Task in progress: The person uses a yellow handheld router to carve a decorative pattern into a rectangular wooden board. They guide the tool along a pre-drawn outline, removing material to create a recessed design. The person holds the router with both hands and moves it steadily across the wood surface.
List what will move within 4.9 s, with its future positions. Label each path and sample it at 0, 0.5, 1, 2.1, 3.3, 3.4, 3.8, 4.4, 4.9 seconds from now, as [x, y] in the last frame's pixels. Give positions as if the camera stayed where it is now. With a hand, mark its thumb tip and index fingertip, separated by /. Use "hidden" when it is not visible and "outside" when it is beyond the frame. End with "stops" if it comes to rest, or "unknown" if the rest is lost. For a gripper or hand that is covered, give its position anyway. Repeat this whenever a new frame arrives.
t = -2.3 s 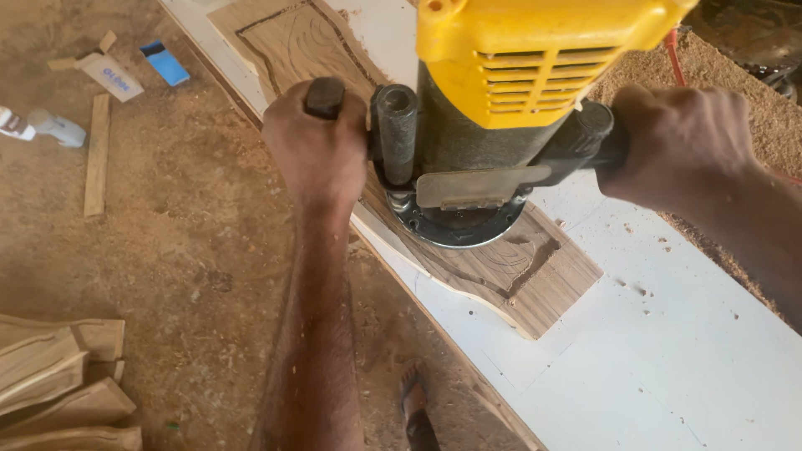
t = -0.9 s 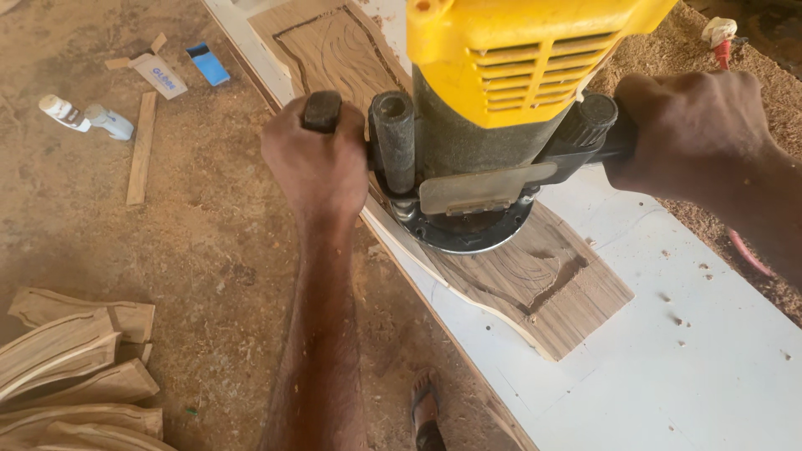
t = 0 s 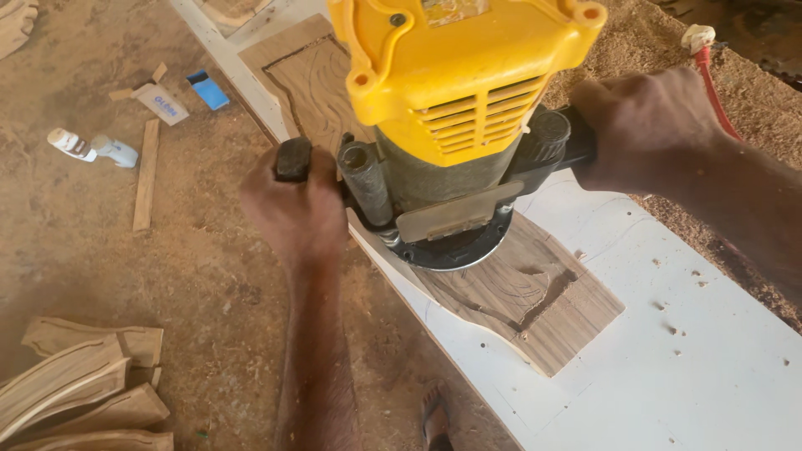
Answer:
yellow and black handheld router: [445, 144] [441, 146] [419, 151] [437, 168] [520, 147] [522, 143] [503, 133] [483, 135] [477, 129]
left hand: [316, 159]/[315, 184] [308, 159]/[313, 188] [305, 165]/[309, 195] [328, 187]/[328, 208] [369, 146]/[367, 162] [368, 139]/[366, 158] [364, 123]/[360, 146] [350, 123]/[346, 143] [340, 129]/[335, 151]
right hand: [590, 143]/[596, 126] [578, 137]/[587, 125] [572, 139]/[577, 128] [591, 163]/[591, 133] [652, 176]/[666, 164] [646, 170]/[665, 158] [636, 167]/[658, 165] [619, 178]/[641, 172] [608, 161]/[632, 157]

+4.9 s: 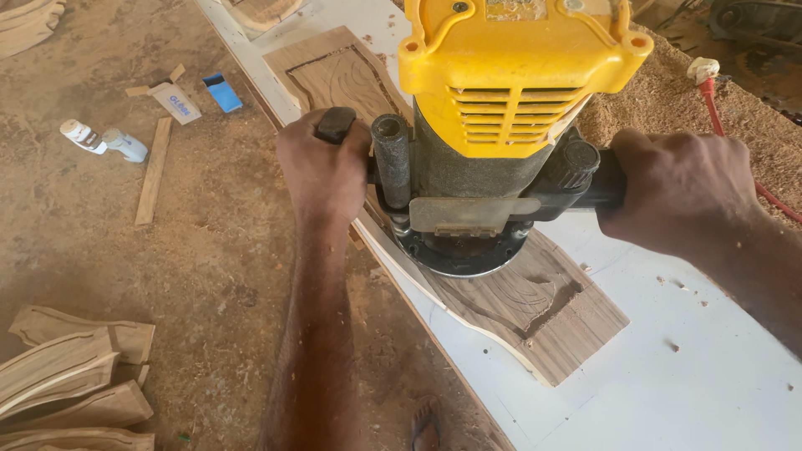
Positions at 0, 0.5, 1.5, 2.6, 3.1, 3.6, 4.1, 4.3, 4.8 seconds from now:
yellow and black handheld router: [486, 143] [476, 140] [412, 177] [481, 154] [470, 120] [462, 101] [448, 106] [450, 105] [464, 107]
left hand: [351, 133]/[345, 154] [338, 138]/[332, 165] [324, 147]/[328, 166] [362, 144]/[353, 166] [344, 135]/[343, 155] [330, 129]/[338, 140] [317, 139]/[329, 157] [319, 140]/[330, 159] [329, 139]/[340, 158]
right hand: [613, 183]/[636, 181] [604, 181]/[620, 164] [572, 200]/[565, 182] [616, 190]/[617, 181] [581, 135]/[589, 130] [568, 93]/[564, 83] [547, 95]/[539, 84] [549, 97]/[543, 83] [563, 95]/[559, 87]

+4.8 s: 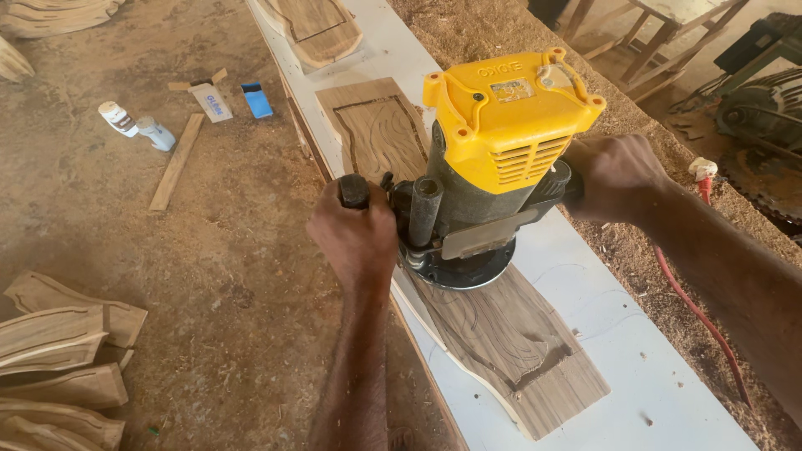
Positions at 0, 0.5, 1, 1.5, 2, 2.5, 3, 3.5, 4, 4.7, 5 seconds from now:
yellow and black handheld router: [486, 175] [497, 178] [509, 180] [517, 186] [522, 194] [532, 202] [536, 210] [540, 216] [545, 198] [539, 177] [533, 168]
left hand: [364, 186]/[371, 204] [374, 191]/[379, 204] [381, 193]/[386, 207] [386, 197]/[392, 211] [389, 198]/[393, 217] [392, 202]/[396, 220] [395, 207]/[396, 228] [396, 216]/[397, 240] [401, 191]/[402, 212] [405, 159]/[402, 171] [403, 148]/[404, 161]
right hand: [575, 177]/[572, 169] [592, 181]/[595, 182] [602, 186]/[607, 186] [611, 193]/[610, 190] [623, 202]/[620, 202] [633, 213]/[629, 207] [640, 218]/[638, 215] [642, 223]/[636, 222] [639, 227]/[631, 216] [621, 229]/[633, 218] [617, 233]/[626, 224]

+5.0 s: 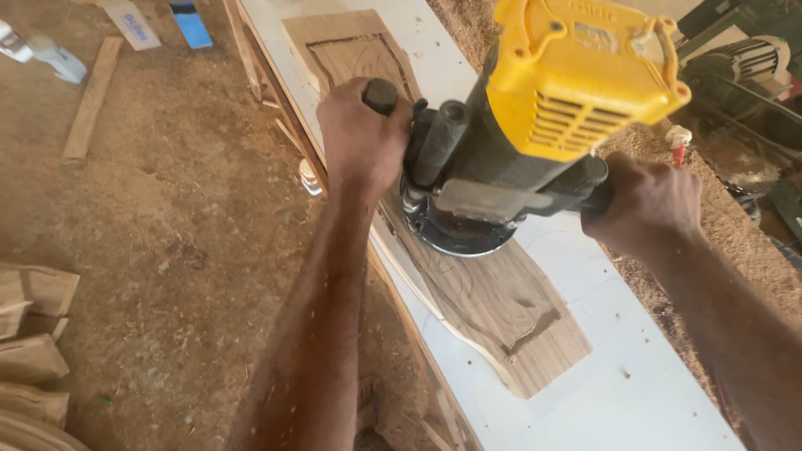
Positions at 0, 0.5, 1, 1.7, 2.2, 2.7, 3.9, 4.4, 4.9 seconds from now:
yellow and black handheld router: [529, 130] [508, 118] [517, 122] [532, 155] [524, 117] [525, 140] [537, 129] [533, 128] [553, 116]
left hand: [395, 102]/[396, 117] [388, 95]/[386, 106] [382, 111]/[382, 124] [402, 125]/[397, 135] [394, 90]/[390, 102] [401, 93]/[393, 106] [409, 82]/[399, 96] [401, 86]/[396, 101] [412, 93]/[404, 94]
right hand: [596, 198]/[606, 190] [584, 179]/[590, 171] [594, 161]/[598, 159] [603, 192]/[601, 177] [602, 175]/[609, 180] [588, 206]/[610, 209] [593, 212]/[620, 212] [592, 185]/[610, 186] [617, 176]/[638, 165]

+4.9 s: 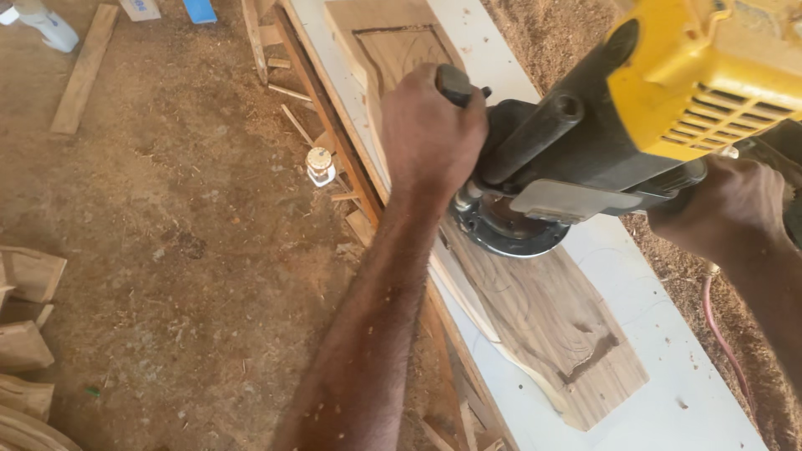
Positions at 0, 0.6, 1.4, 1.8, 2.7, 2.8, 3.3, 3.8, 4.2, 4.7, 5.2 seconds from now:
yellow and black handheld router: [614, 130] [622, 132] [616, 145] [614, 143] [578, 159] [574, 161] [572, 163] [595, 154] [595, 133] [585, 134] [571, 140]
left hand: [471, 97]/[461, 97] [479, 89]/[464, 92] [475, 82]/[465, 95] [472, 80]/[460, 98] [454, 86]/[449, 102] [451, 88]/[448, 102] [446, 85]/[432, 109] [469, 94]/[461, 106] [473, 75]/[467, 86] [458, 74]/[454, 96] [429, 84]/[423, 110]
right hand: [665, 195]/[688, 185] [675, 211]/[704, 179] [651, 241]/[685, 214] [651, 237]/[678, 228] [617, 242]/[659, 247] [618, 243]/[660, 257] [634, 235]/[665, 236] [646, 220]/[665, 215] [644, 219]/[667, 203] [645, 208]/[667, 204] [645, 200]/[669, 204]

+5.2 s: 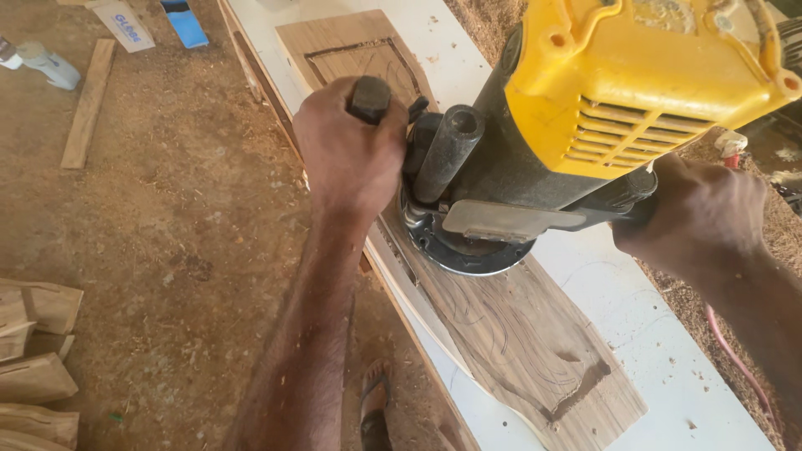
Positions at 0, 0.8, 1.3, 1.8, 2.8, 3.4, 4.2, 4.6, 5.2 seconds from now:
yellow and black handheld router: [549, 145] [511, 119] [502, 95] [488, 75] [469, 53] [452, 50] [457, 71] [457, 89] [464, 104]
left hand: [382, 102]/[378, 130] [348, 89]/[351, 117] [347, 77]/[350, 98] [336, 59]/[340, 84] [322, 41]/[325, 61] [308, 40]/[314, 58] [304, 54]/[309, 80] [311, 73]/[314, 102] [315, 89]/[320, 118]
right hand: [643, 200]/[670, 205] [609, 165]/[619, 155] [601, 148]/[605, 133] [591, 136]/[597, 122] [567, 111]/[577, 94] [559, 104]/[572, 93] [567, 113]/[577, 103] [568, 111]/[579, 109] [571, 117]/[581, 114]

